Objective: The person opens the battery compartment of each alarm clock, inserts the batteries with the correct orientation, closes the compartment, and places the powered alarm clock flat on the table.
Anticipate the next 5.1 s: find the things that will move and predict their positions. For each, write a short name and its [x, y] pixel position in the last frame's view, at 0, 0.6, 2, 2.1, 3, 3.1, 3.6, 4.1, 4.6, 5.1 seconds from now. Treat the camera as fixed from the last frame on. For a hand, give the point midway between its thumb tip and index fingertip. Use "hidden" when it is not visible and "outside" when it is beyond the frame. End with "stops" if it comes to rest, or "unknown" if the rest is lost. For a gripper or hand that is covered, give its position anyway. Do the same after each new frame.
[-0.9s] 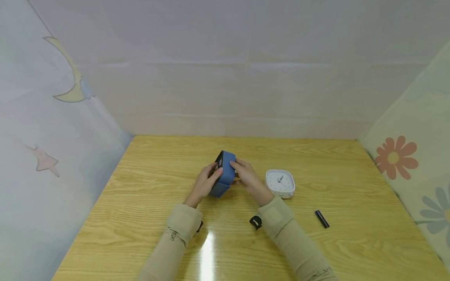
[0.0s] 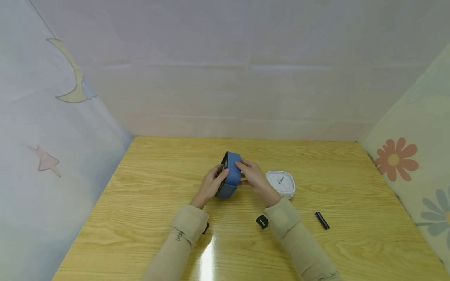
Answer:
left hand: [230, 166] [233, 167] [227, 169] [226, 169] [222, 170] [222, 170] [221, 170] [218, 169] [214, 166] [211, 167]
right hand: [241, 161] [244, 160] [235, 159] [234, 159] [236, 167] [236, 167] [239, 169] [235, 171] [234, 174] [238, 173]

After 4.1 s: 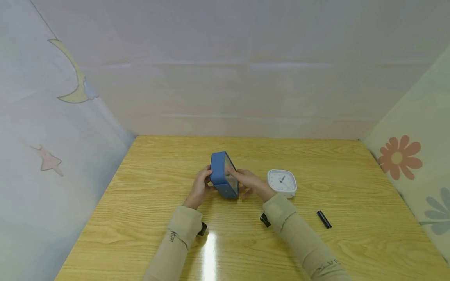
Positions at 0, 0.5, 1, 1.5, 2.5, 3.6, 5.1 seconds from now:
left hand: [219, 168] [215, 165] [211, 166] [210, 167] [207, 170] [211, 174] [207, 181]
right hand: [236, 170] [234, 173] [239, 172] [243, 177] [246, 178] [250, 176] [250, 175]

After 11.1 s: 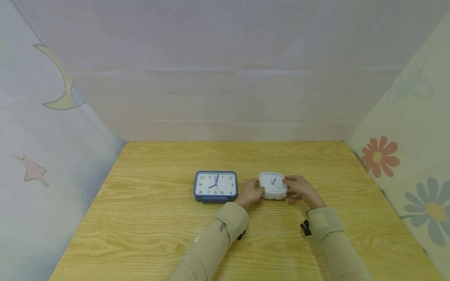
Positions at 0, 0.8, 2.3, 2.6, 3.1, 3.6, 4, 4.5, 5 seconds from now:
left hand: [266, 185] [266, 187] [268, 190] [270, 191] [271, 190] [278, 187] [277, 185] [277, 185] [276, 182]
right hand: [289, 180] [289, 179] [288, 175] stops

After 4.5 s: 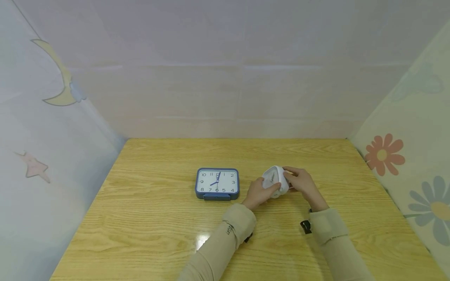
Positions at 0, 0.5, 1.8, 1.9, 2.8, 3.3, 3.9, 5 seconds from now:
right hand: [289, 170] [289, 170] [287, 170] [287, 170] [287, 171] [289, 174] [288, 178] [287, 182]

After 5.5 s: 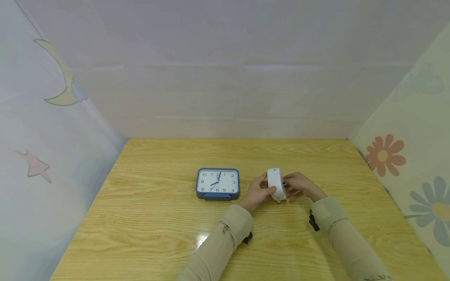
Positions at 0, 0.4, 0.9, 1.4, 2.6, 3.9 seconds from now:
left hand: [279, 180] [278, 181] [274, 182] [272, 184] [267, 185] [266, 186]

